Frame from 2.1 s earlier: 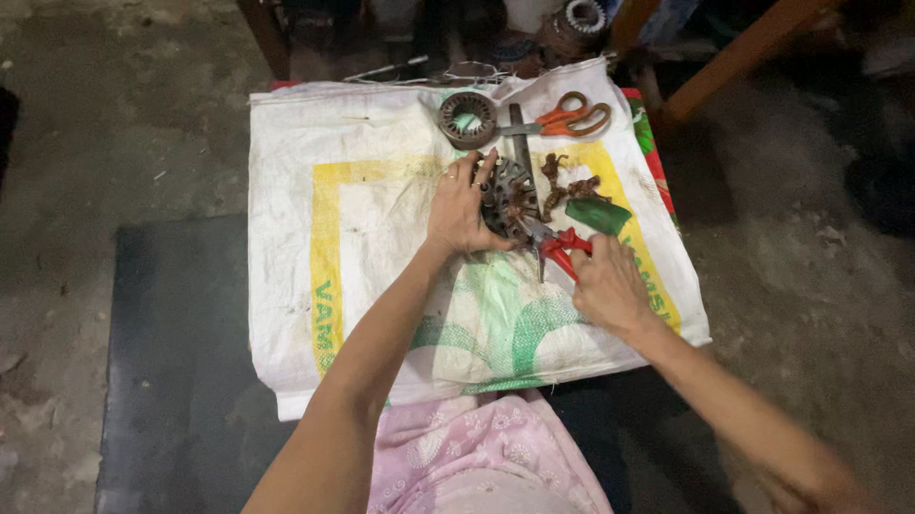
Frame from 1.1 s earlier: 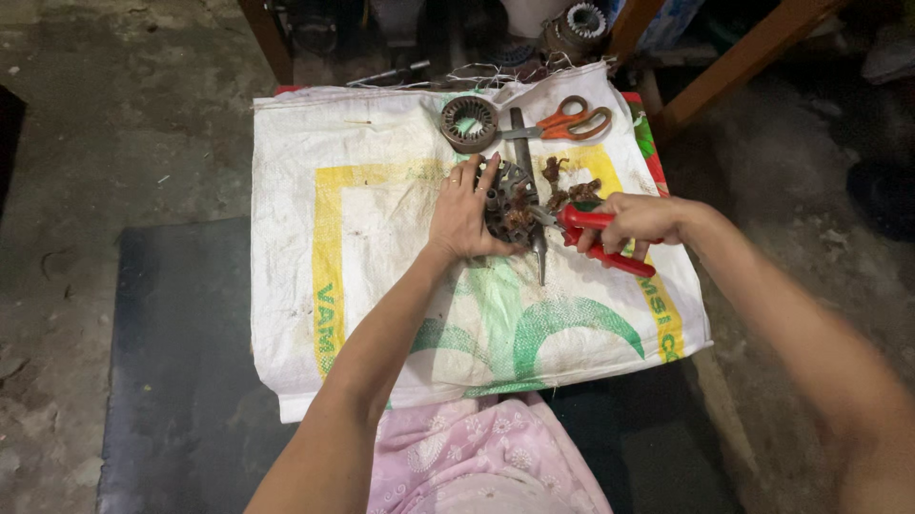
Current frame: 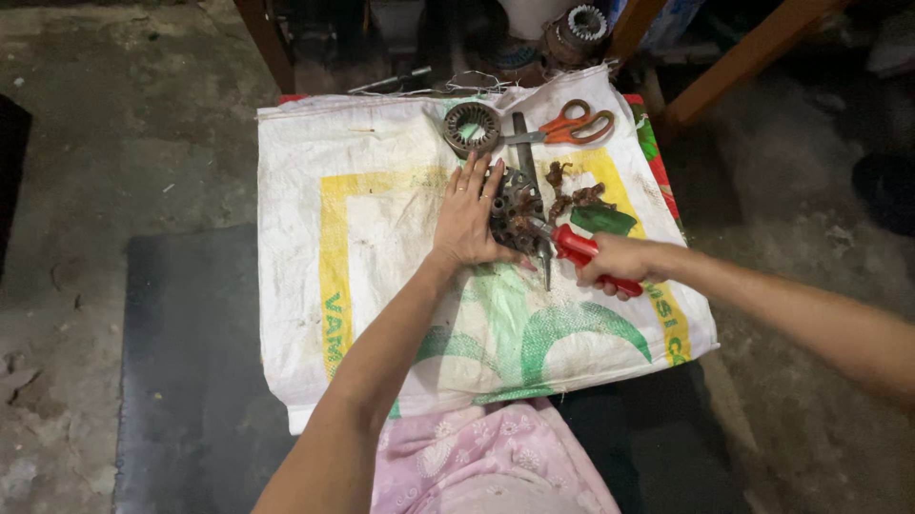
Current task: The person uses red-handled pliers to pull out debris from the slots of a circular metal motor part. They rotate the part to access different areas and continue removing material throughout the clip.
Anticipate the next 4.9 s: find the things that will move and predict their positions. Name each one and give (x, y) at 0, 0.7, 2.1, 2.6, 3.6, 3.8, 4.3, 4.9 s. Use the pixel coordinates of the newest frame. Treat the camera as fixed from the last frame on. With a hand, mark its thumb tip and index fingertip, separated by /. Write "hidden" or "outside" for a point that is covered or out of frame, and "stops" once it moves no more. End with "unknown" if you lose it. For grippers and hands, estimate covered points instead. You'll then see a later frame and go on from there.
red-handled pliers: (570, 243) (567, 250) (561, 242) (562, 245) (577, 228) (579, 223) (581, 231) (564, 228)
left hand: (533, 263)/(501, 149) (529, 260)/(499, 156) (525, 258)/(486, 159) stops
right hand: (584, 285)/(588, 282) (597, 278)/(599, 257) (589, 269)/(593, 238) (586, 264)/(583, 256) (616, 257)/(584, 255) (620, 249)/(586, 247) (619, 257)/(591, 250) (596, 238)/(601, 237)

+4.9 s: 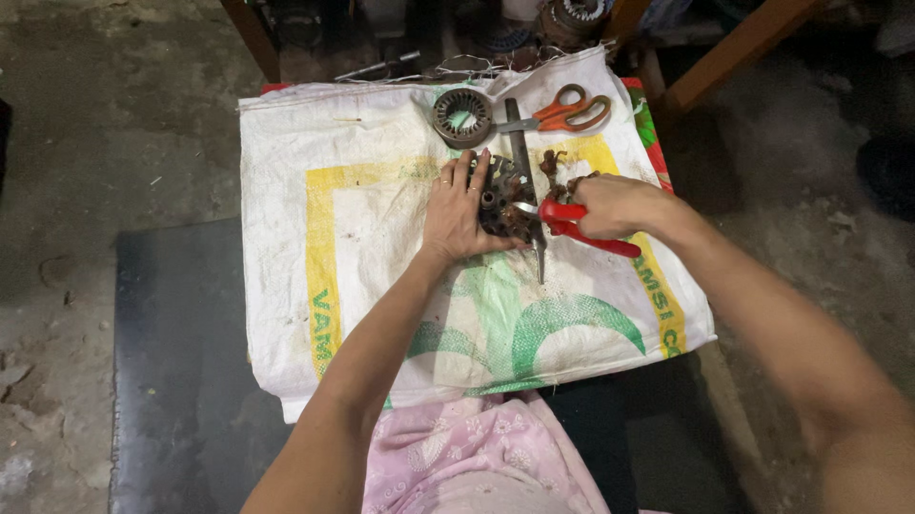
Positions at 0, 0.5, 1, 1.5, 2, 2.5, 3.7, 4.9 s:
right hand: (594, 228)/(598, 227) (564, 253)/(578, 259) (565, 233)/(584, 253) (568, 257)/(573, 256) (596, 260)/(595, 243) (584, 263)/(593, 228) (612, 231)/(613, 219) (603, 221)/(603, 210)

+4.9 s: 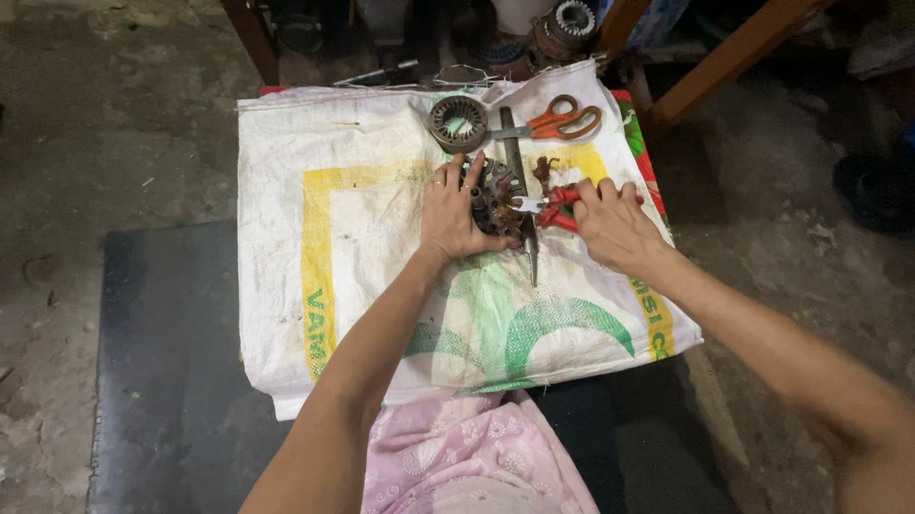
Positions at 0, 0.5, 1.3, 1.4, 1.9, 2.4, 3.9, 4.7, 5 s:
red-handled pliers: (556, 207) (558, 225) (561, 224) (564, 222) (560, 231) (546, 236) (558, 227) (556, 208) (559, 210)
right hand: (593, 226)/(593, 215) (591, 245)/(584, 239) (605, 247)/(592, 247) (601, 249)/(589, 250) (585, 265)/(571, 249) (577, 270)/(572, 255) (592, 252)/(586, 228) (586, 227)/(588, 212) (595, 234)/(587, 222)

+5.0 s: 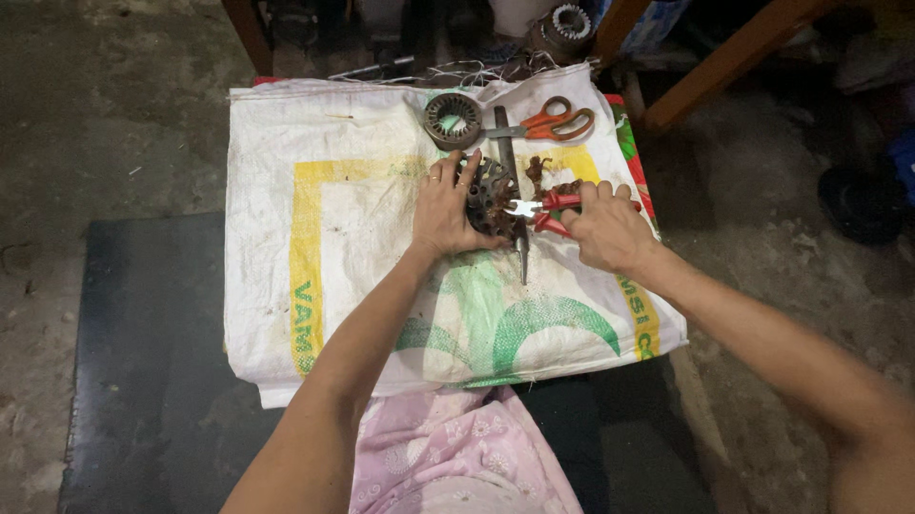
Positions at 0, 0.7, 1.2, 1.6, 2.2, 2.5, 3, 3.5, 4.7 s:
red-handled pliers: (550, 211) (550, 219) (553, 223) (549, 233) (536, 228) (549, 233) (567, 208) (565, 215) (553, 225)
clump of brown copper wire: (500, 204) (502, 212) (502, 208) (505, 200) (498, 194) (512, 189) (540, 185) stops
right hand: (585, 236)/(577, 224) (599, 237)/(584, 227) (587, 251)/(577, 248) (579, 269)/(574, 265) (560, 260)/(559, 257) (567, 267)/(569, 268) (580, 248)/(564, 239) (585, 242)/(559, 235) (578, 245)/(572, 218)

